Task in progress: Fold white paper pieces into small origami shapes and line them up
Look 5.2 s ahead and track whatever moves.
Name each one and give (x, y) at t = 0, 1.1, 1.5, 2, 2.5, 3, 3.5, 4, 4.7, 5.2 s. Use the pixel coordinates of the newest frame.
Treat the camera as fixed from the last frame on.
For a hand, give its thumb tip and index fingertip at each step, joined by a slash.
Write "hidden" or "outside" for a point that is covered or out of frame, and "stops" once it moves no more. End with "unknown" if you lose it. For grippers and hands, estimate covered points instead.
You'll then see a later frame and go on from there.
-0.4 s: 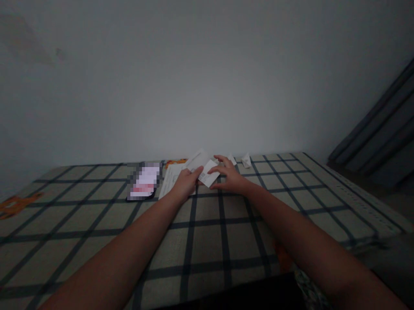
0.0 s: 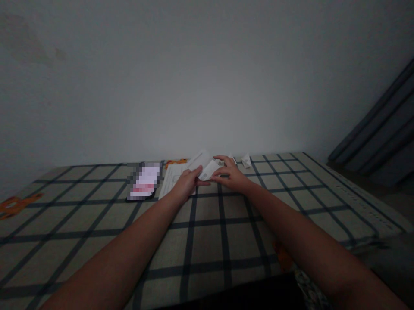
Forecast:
white printed paper piece: (204, 164) (212, 163) (213, 162) (213, 165) (214, 165) (213, 165) (214, 163) (214, 167) (212, 166) (210, 172)
left hand: (204, 167)/(208, 166) (211, 174)/(211, 174) (209, 171)/(210, 172) (208, 169)/(210, 172) (208, 170)/(210, 173) (208, 170)/(210, 173) (207, 169)/(210, 174) (210, 173)/(211, 175) (210, 174)/(210, 178) (211, 182)/(210, 185)
right hand: (213, 180)/(213, 178) (218, 169)/(219, 159) (219, 167)/(219, 169) (219, 168)/(220, 171) (219, 167)/(223, 172) (219, 167)/(223, 173) (220, 166)/(222, 171) (219, 167)/(225, 174) (218, 169)/(218, 174) (217, 173)/(218, 179)

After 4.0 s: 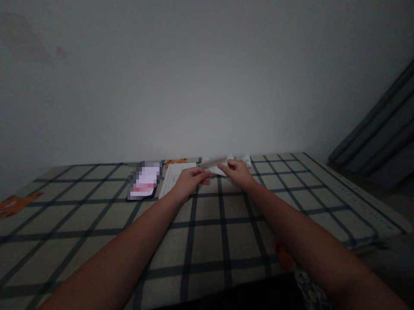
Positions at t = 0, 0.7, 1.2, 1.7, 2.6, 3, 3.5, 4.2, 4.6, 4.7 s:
white printed paper piece: (214, 167) (212, 165) (210, 171) (205, 164) (209, 166) (208, 166) (207, 166) (218, 169) stops
left hand: (211, 172)/(211, 175) (210, 174)/(211, 178) (211, 181)/(210, 185) (207, 171)/(207, 174) (210, 175)/(209, 181) (210, 173)/(209, 179) (208, 175)/(208, 179) (209, 171)/(208, 175) (207, 168)/(207, 176) (210, 171)/(209, 179)
right hand: (219, 167)/(225, 173) (218, 169)/(218, 173) (218, 173)/(218, 178) (220, 165)/(218, 169) (213, 178)/(214, 178) (217, 168)/(217, 177) (218, 166)/(216, 176) (217, 173)/(215, 167) stops

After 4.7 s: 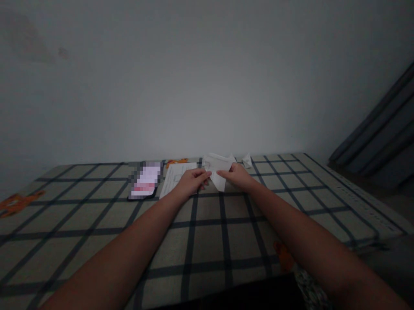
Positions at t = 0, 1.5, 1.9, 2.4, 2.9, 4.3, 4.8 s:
white printed paper piece: (218, 169) (213, 177) (209, 179) (206, 181) (205, 182) (212, 176) (213, 178)
left hand: (211, 172)/(210, 179) (207, 171)/(209, 175) (204, 169)/(206, 172) (203, 168)/(204, 172) (205, 169)/(207, 172) (214, 178)/(213, 177) (213, 179)/(212, 179)
right hand: (218, 173)/(215, 168) (219, 169)/(215, 164) (219, 172)/(211, 167) (217, 177)/(206, 173) (216, 179)/(206, 175) (215, 177)/(221, 180) (216, 172)/(217, 177)

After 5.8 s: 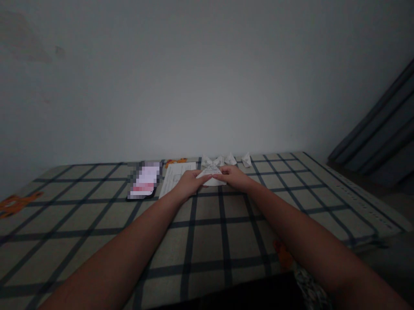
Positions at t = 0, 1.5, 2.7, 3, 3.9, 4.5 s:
white printed paper piece: (212, 177) (214, 180) (214, 180) (214, 180) (217, 185) (217, 185)
right hand: (214, 176)/(223, 180) (216, 172)/(220, 177) (215, 174)/(219, 176) (215, 175)/(219, 176) (215, 175)/(217, 176) (215, 174)/(215, 176)

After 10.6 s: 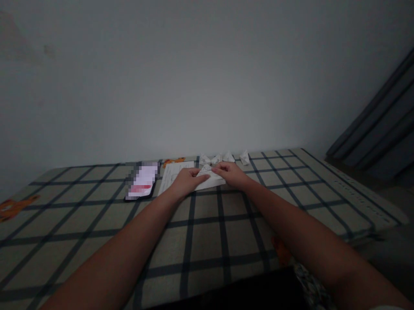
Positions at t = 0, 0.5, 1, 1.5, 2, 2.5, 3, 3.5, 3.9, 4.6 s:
white printed paper piece: (210, 178) (209, 178) (207, 175) (211, 175) (213, 170) (214, 168) (213, 168) (212, 169) (207, 171) (207, 174)
left hand: (209, 175)/(208, 179) (207, 175)/(205, 177) (205, 172)/(204, 175) (209, 174)/(209, 175) (205, 168)/(205, 172) (206, 170)/(206, 174) (207, 168)/(207, 170) (211, 179)/(207, 184) stops
right hand: (213, 170)/(216, 176) (213, 170)/(212, 174) (214, 167)/(222, 177) (218, 160)/(218, 170) (214, 169)/(212, 171) (214, 168)/(212, 168) (215, 167)/(220, 173) (213, 171)/(213, 172) (212, 172)/(209, 162) (214, 171)/(214, 168)

